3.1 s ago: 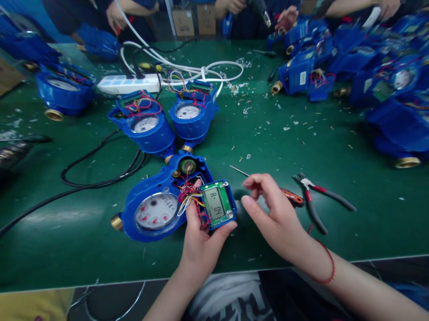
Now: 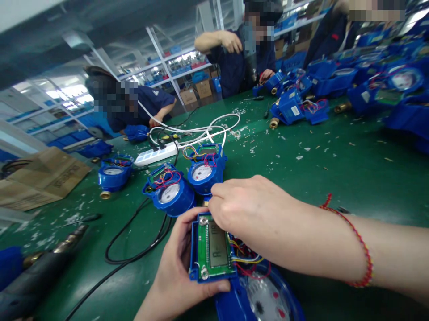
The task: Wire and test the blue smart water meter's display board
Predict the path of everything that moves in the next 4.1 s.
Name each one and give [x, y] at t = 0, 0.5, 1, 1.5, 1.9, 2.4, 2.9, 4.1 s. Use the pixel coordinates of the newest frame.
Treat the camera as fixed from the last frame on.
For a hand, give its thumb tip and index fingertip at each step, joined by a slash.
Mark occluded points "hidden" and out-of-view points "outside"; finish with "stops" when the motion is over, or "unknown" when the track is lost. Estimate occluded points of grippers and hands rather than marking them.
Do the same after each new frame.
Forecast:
blue water meter with LCD display board: [236, 272] [236, 279] [235, 272] [236, 270] [235, 275] [241, 272] [245, 266] [248, 270]
red and gray cutting pliers: [379, 245] [379, 245] [379, 245] [364, 234] [378, 219] [269, 211] [261, 215] [255, 218]
left hand: [234, 286]/[206, 212] [237, 301]/[208, 216] [218, 307]/[206, 211] [213, 308]/[208, 211] [200, 315]/[209, 208] [200, 297]/[227, 207] [214, 278]/[234, 203] [214, 280]/[233, 206]
right hand: [226, 219]/[224, 222] [219, 216]/[220, 222] [266, 178]/[269, 187] [369, 269]/[369, 227] [385, 237]/[366, 201] [282, 206]/[261, 192] [267, 204]/[260, 203] [263, 213]/[277, 224]

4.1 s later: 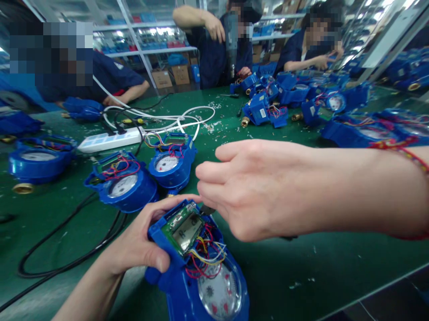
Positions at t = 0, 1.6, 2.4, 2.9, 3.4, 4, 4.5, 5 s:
red and gray cutting pliers: [208, 210] hidden [223, 202] [230, 180] [209, 209] [203, 208] [210, 200] [242, 171]
left hand: [160, 277]/[194, 199] [151, 279]/[193, 200] [151, 289]/[191, 197] [161, 298]/[185, 196] [164, 290]/[185, 193] [168, 281]/[183, 194] [163, 284]/[179, 193] [165, 279]/[180, 192]

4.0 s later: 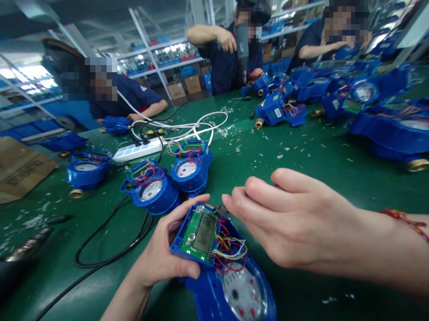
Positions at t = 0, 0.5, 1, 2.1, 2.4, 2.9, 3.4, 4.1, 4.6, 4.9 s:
blue water meter with LCD display board: [223, 263] [221, 263] [219, 262] [213, 268] [212, 270] [211, 249] [211, 241] [216, 247] stops
red and gray cutting pliers: [223, 211] [229, 203] [260, 173] [113, 282] stops
orange-handled screwdriver: [286, 227] [286, 227] [286, 227] [286, 227] [286, 227] [248, 176] [211, 204] [323, 219] [309, 216] [304, 209]
right hand: [247, 217]/[237, 213] [247, 202]/[234, 189] [267, 182]/[259, 175] [51, 280]/[70, 267] [238, 194]/[241, 195] [255, 188]/[239, 184] [246, 224]/[208, 194] [251, 227]/[210, 197] [248, 224]/[210, 197] [244, 215]/[208, 196]

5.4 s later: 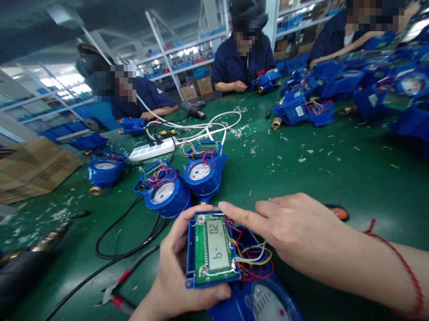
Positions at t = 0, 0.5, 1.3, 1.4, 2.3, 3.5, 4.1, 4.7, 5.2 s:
blue water meter with LCD display board: [235, 272] [234, 272] [234, 271] [234, 271] [233, 274] [232, 278] [248, 283] [256, 273] [259, 278]
orange-handled screwdriver: [332, 212] [364, 222] [339, 221] [337, 220] [332, 217] [209, 220] [332, 280] [329, 268] [330, 270]
left hand: [238, 296]/[212, 209] [233, 305]/[208, 209] [236, 289]/[211, 208] [236, 289]/[211, 209] [234, 298]/[212, 208] [230, 301]/[208, 210] [232, 262]/[239, 186] [253, 242]/[237, 193] [260, 246]/[242, 191]
right hand: [266, 220]/[223, 203] [268, 226]/[224, 202] [265, 224]/[223, 202] [266, 224]/[224, 204] [264, 220]/[223, 203] [229, 236]/[227, 240] [279, 245]/[271, 241] [294, 244]/[279, 245] [293, 251]/[263, 240]

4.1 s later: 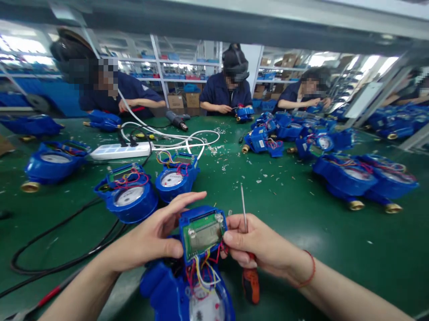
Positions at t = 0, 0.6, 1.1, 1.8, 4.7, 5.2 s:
blue water meter with LCD display board: [196, 272] [204, 267] [206, 271] [205, 270] hidden hidden
left hand: [186, 252]/[204, 196] [207, 242]/[202, 202] [212, 245]/[206, 200] [212, 245]/[206, 208] outside unknown
right hand: [223, 239]/[221, 242] [235, 242]/[227, 246] [233, 246]/[216, 243] [236, 244]/[216, 243] outside unknown

